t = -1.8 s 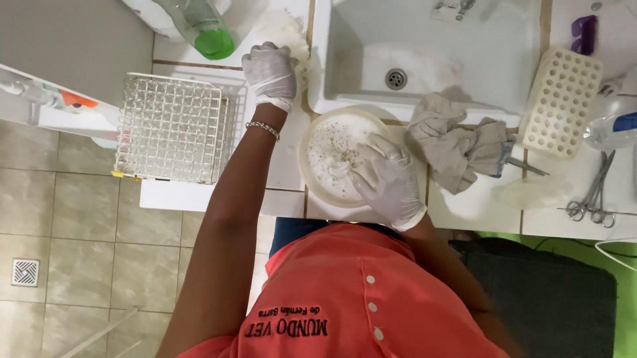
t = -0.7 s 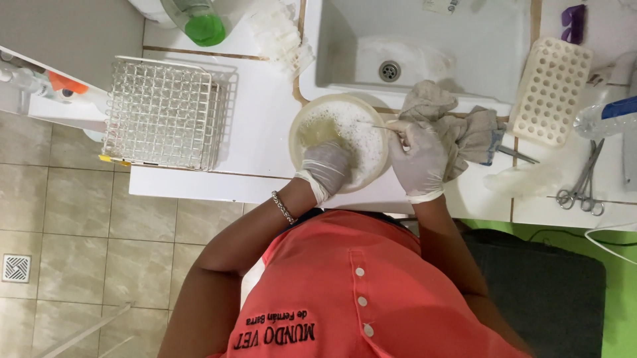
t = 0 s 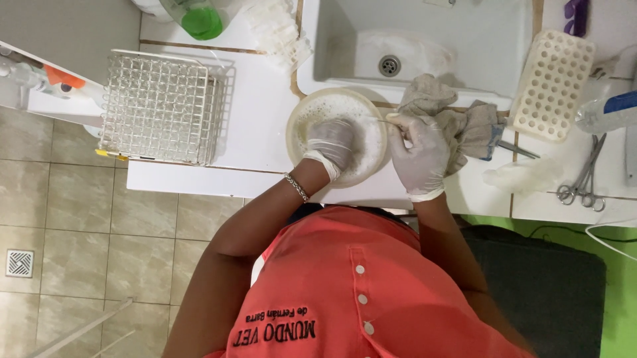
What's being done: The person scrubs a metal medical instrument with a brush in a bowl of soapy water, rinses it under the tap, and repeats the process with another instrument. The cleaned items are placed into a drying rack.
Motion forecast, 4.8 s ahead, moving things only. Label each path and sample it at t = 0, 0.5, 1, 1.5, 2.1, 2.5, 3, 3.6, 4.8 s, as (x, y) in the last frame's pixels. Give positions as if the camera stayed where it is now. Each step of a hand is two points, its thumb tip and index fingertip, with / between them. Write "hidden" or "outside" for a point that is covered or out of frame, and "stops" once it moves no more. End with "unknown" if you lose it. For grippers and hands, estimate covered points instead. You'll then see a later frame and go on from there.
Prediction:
thin wire tube brush with white bristles: (378, 120) (382, 117) (378, 123) (371, 125) (347, 128) (358, 127) (352, 130) (353, 130) (378, 117)
left hand: (345, 139)/(343, 140) (324, 127)/(326, 119) (331, 129)/(332, 115) (340, 136)/(342, 131) (341, 134)/(341, 129) (340, 135)/(343, 130) (339, 137)/(345, 129) (340, 139)/(348, 130) (341, 138)/(348, 116)
right hand: (388, 123)/(388, 117) (401, 120)/(398, 115) (423, 122)/(415, 119) (401, 117)/(394, 114) (348, 126)/(345, 124) (379, 117)/(378, 115) (358, 127)/(354, 124) (365, 128)/(363, 125) (413, 107)/(409, 100)

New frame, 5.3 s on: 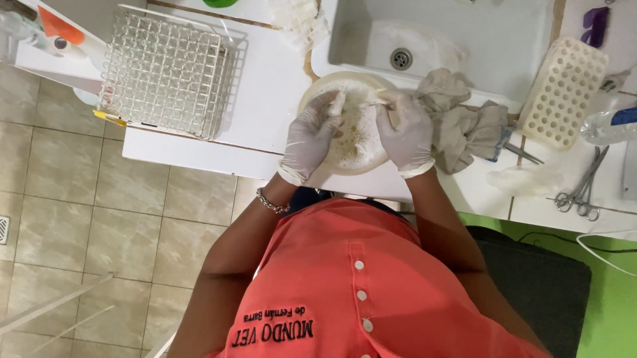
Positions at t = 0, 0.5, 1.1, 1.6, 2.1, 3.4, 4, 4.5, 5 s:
thin wire tube brush with white bristles: (372, 103) (385, 112) (381, 109) (389, 108) (390, 102) (382, 124) (378, 125) (370, 127) (366, 115)
small translucent plastic tube: (337, 103) (329, 116) (332, 111) (342, 111) (358, 98) (298, 38) hidden hidden hidden
left hand: (341, 115)/(335, 89) (337, 120)/(337, 108) (333, 115)/(340, 105) (338, 116)/(343, 110) (338, 103)/(343, 99) (305, 47)/(299, 41) (344, 95)/(344, 87) (334, 109)/(330, 105) (334, 102)/(334, 102)
right hand: (377, 105)/(379, 96) (363, 146)/(377, 143) (341, 122)/(339, 106) (357, 112)/(352, 104) (377, 102)/(377, 90) (367, 140)/(377, 143) (371, 140)/(371, 151) (364, 136)/(367, 132) (372, 117)/(378, 118)

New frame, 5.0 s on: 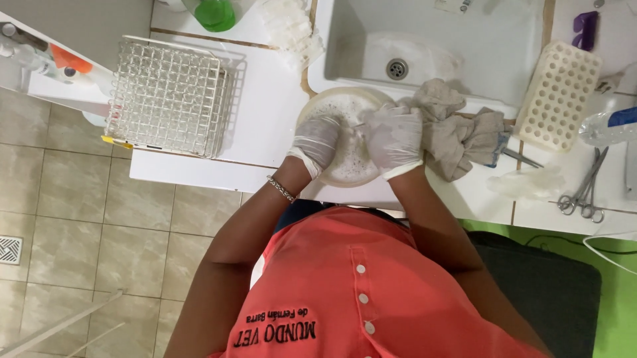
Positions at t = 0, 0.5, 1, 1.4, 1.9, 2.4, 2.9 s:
thin wire tube brush with white bristles: (362, 125) (365, 126) (371, 117) (385, 115) (376, 118) (358, 123) (354, 125)
left hand: (331, 114)/(331, 114) (332, 110)/(335, 109) (339, 118)/(343, 113) (339, 130)/(338, 121) (350, 128)/(350, 121) (346, 132)/(342, 124) (346, 131)/(350, 128)
right hand: (368, 127)/(374, 127) (378, 133)/(388, 130) (378, 117)/(378, 113) (407, 105)/(401, 102) (401, 106)/(393, 108) (371, 118)/(364, 118) (355, 119)/(351, 120)

